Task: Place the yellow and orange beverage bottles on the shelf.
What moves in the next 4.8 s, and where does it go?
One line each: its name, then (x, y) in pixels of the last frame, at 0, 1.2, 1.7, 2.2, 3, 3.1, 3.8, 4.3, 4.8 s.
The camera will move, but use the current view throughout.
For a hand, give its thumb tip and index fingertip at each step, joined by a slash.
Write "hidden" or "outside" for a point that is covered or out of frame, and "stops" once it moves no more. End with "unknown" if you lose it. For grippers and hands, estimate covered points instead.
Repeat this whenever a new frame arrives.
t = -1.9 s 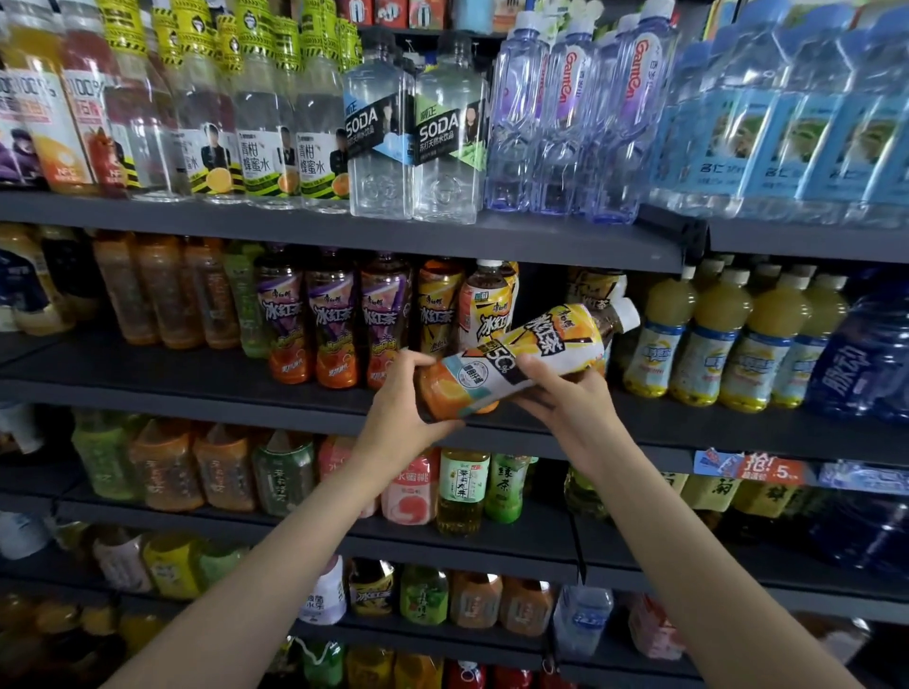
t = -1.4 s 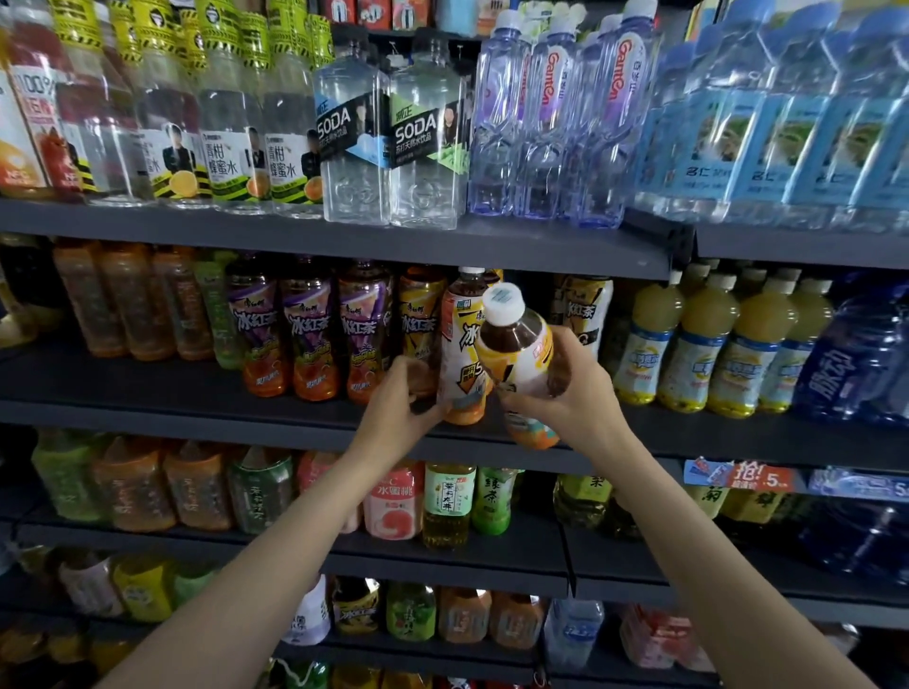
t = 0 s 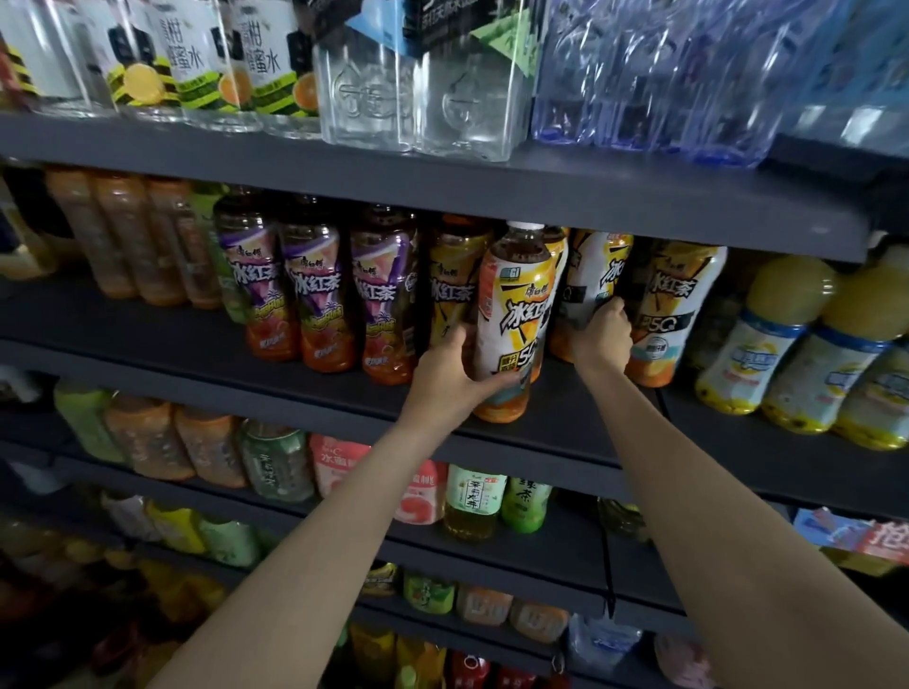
iced tea bottle with yellow and white label: (511, 324) (608, 317) (646, 313) stops
iced tea bottle with yellow and white label: (670, 308) (670, 308) (700, 307) (761, 377) hidden hidden outside (750, 472) (605, 346)
left hand: (520, 368)/(483, 329) (522, 351)/(529, 305) (520, 386)/(543, 332) (609, 404)/(594, 352) (639, 494)/(604, 456) (652, 506)/(595, 423) (657, 548)/(634, 434) (661, 476)/(622, 387) (591, 390)/(554, 333)
right hand: (567, 321)/(605, 310) (561, 337)/(609, 298) (631, 329)/(684, 314) (644, 387)/(678, 347) (780, 398)/(740, 397) (771, 391)/(719, 401) (758, 484)/(797, 415) (637, 437)/(652, 351) (649, 374)/(673, 355)

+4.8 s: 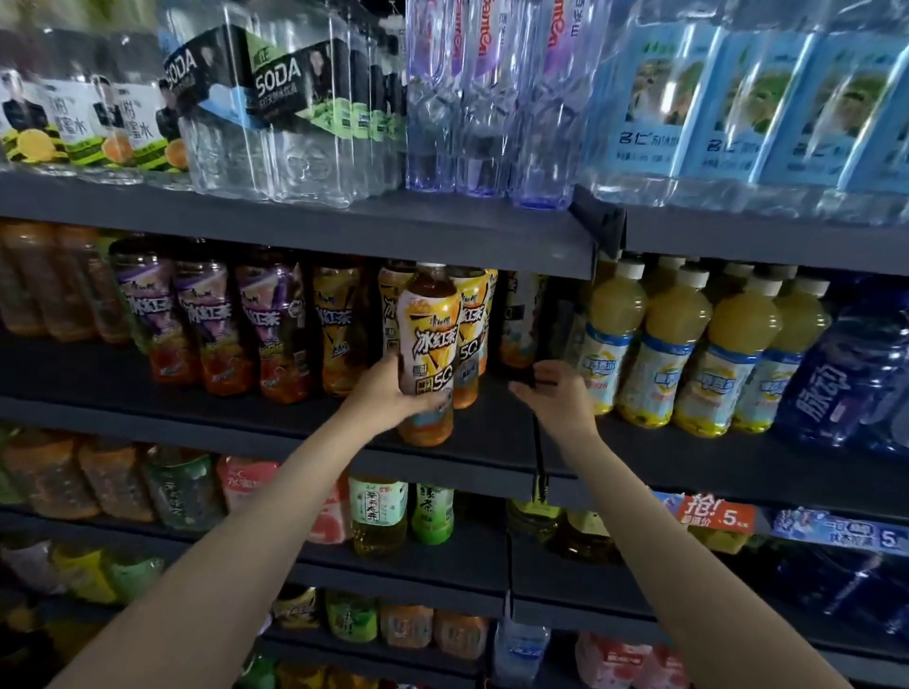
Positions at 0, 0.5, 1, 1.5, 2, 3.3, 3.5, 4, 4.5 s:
iced tea bottle with yellow and white label: (521, 318) (517, 306) (529, 361) (490, 432) (444, 495) (529, 366) (517, 348) (512, 325) (511, 325)
left hand: (451, 396)/(426, 350) (460, 388)/(413, 345) (459, 392)/(412, 360) (465, 443)/(484, 454) (421, 494)/(398, 423) (453, 379)/(403, 337) (449, 384)/(408, 354) (447, 388)/(415, 365) (437, 417)/(421, 364)
right hand: (509, 381)/(535, 365) (505, 323)/(538, 317) (490, 380)/(546, 352) (468, 418)/(512, 376) (460, 436)/(467, 446) (509, 397)/(544, 360) (505, 363)/(539, 344) (503, 341)/(532, 326) (422, 387)/(454, 359)

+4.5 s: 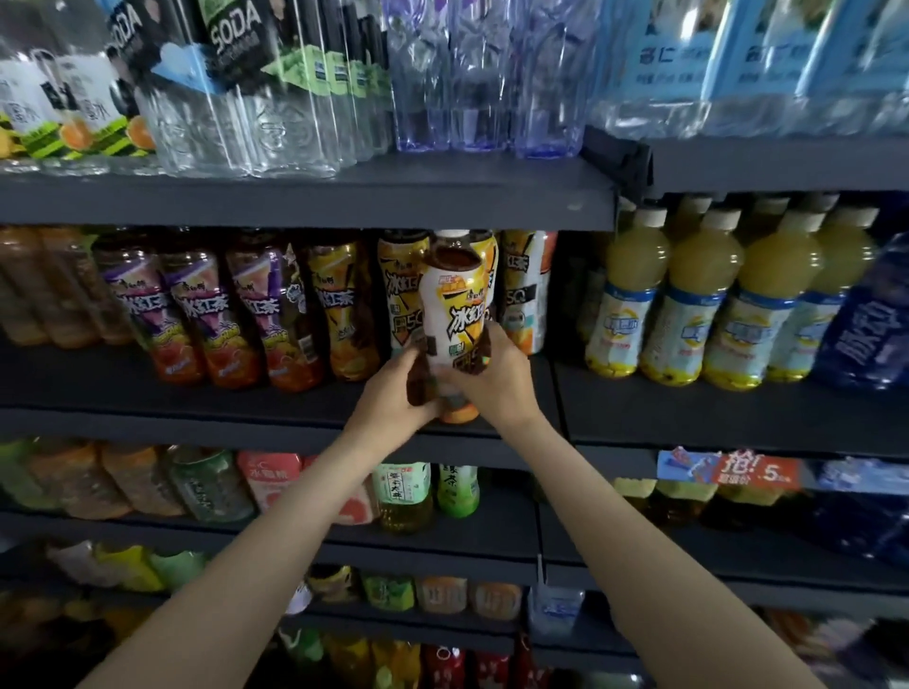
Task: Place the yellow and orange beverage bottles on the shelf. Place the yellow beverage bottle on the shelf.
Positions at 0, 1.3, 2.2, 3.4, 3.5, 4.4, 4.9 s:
iced tea bottle with yellow and white label: (454, 324) (539, 306) (587, 289) stops
yellow drink bottle with white cap and blue-banded label: (626, 294) (624, 294) (674, 355) (683, 344) (681, 348) (563, 337) (538, 331)
yellow drink bottle with white cap and blue-banded label: hidden hidden (716, 254) (716, 254) (716, 254) (716, 254) (627, 265)
left hand: (452, 394)/(431, 340) (543, 381)/(540, 345) (681, 402)/(690, 399) (619, 431)/(572, 347) (615, 435)/(570, 354) (580, 369)/(545, 327) (567, 350)/(526, 325)
right hand: (434, 365)/(465, 332) (611, 278)/(666, 198) (709, 296)/(752, 230) (744, 314)/(718, 297) (738, 324)/(728, 299) (552, 353)/(593, 265) (594, 310)/(636, 279)

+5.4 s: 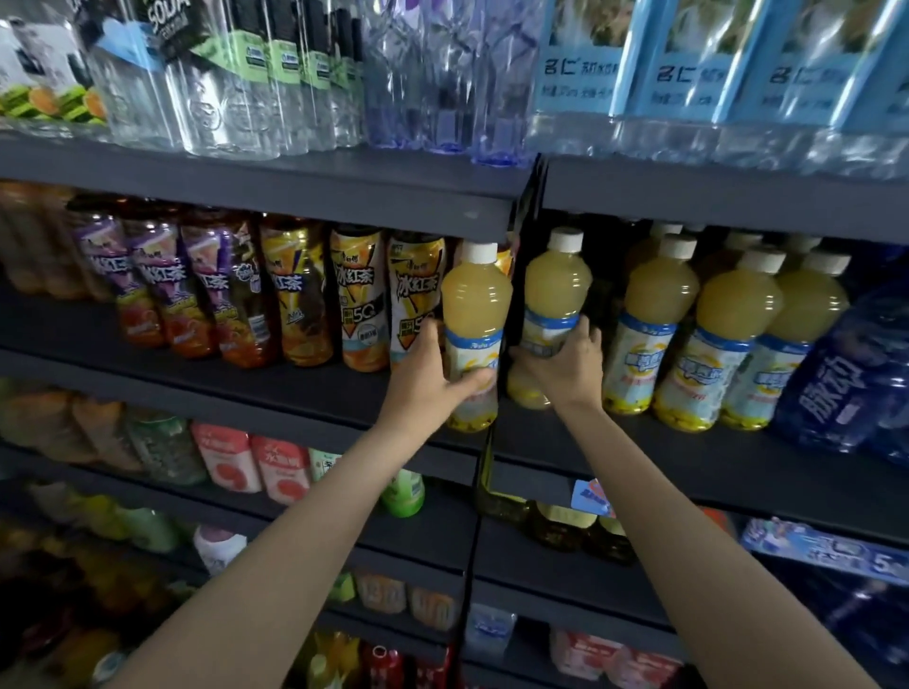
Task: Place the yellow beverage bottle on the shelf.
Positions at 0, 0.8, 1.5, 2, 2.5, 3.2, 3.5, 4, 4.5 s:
yellow drink bottle with white cap and blue-banded label: (473, 338) (502, 350) stops
yellow drink bottle with white cap and blue-banded label: (550, 318) (630, 422) outside outside outside outside outside outside outside
left hand: (493, 364)/(451, 323) (521, 387)/(512, 362) outside outside outside outside outside outside outside
right hand: (511, 348)/(566, 321) (558, 429)/(599, 379) (6, 414)/(83, 411) outside outside outside outside outside outside

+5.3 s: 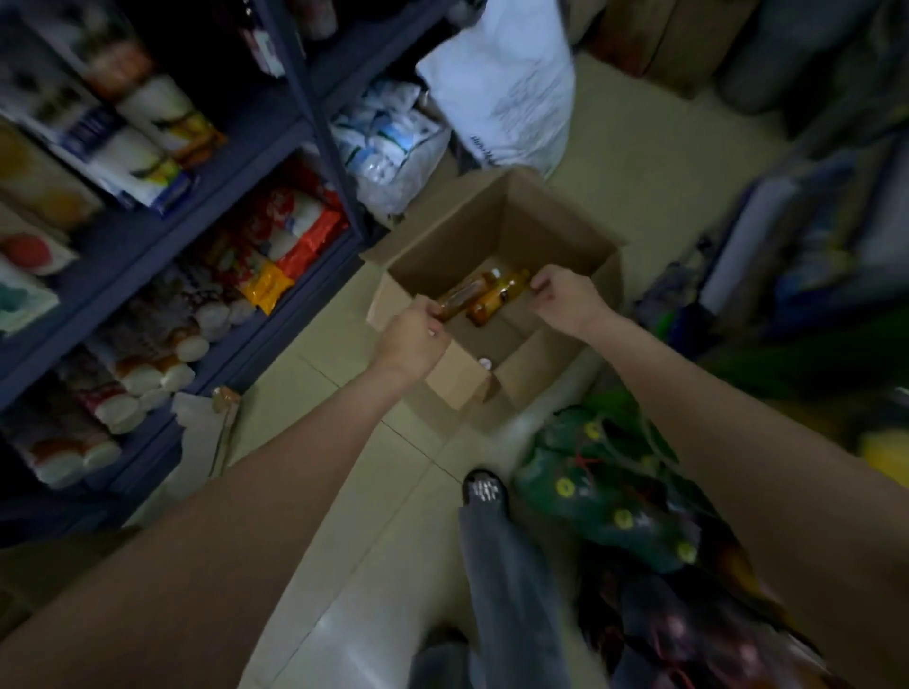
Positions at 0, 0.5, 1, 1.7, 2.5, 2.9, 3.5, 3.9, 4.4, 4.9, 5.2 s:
left hand: (445, 328)/(443, 310) outside unknown

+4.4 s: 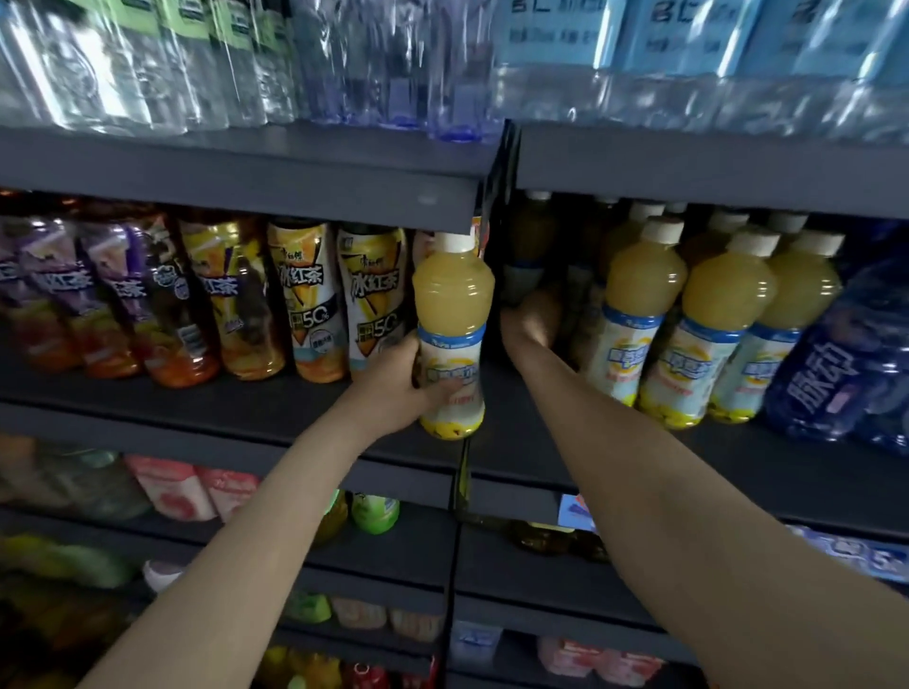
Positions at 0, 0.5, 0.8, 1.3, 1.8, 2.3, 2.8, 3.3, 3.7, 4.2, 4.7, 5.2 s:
yellow drink bottle with white cap and blue-banded label: (452, 337) (460, 370) (460, 370) (460, 370) (460, 370) (460, 370) (460, 370) (455, 354) (458, 343) (458, 343) (540, 324) (549, 299)
yellow drink bottle with white cap and blue-banded label: (527, 263) (554, 336) (616, 400) (634, 471) (663, 458) (680, 429) (633, 395) (566, 360) (529, 297) (529, 272) (548, 219) hidden
left hand: (465, 374)/(452, 331) (441, 373)/(400, 329) (525, 436)/(529, 429) (550, 480)/(516, 371) (541, 507)/(521, 380) (515, 491)/(480, 382) (436, 397)/(397, 346) (475, 371)/(439, 334) (472, 382)/(437, 351) (475, 379)/(439, 345) (540, 369)/(499, 332) (530, 347)/(497, 318)
right hand: (506, 304)/(548, 285) (515, 340)/(558, 320) (584, 371)/(585, 337) (618, 398)/(586, 413) (640, 380)/(605, 382) (622, 431)/(590, 371) (593, 414)/(608, 375) (539, 403)/(573, 347) (527, 363)/(548, 330) (530, 339)/(547, 320) (626, 370)/(686, 315) (599, 364)/(632, 350)

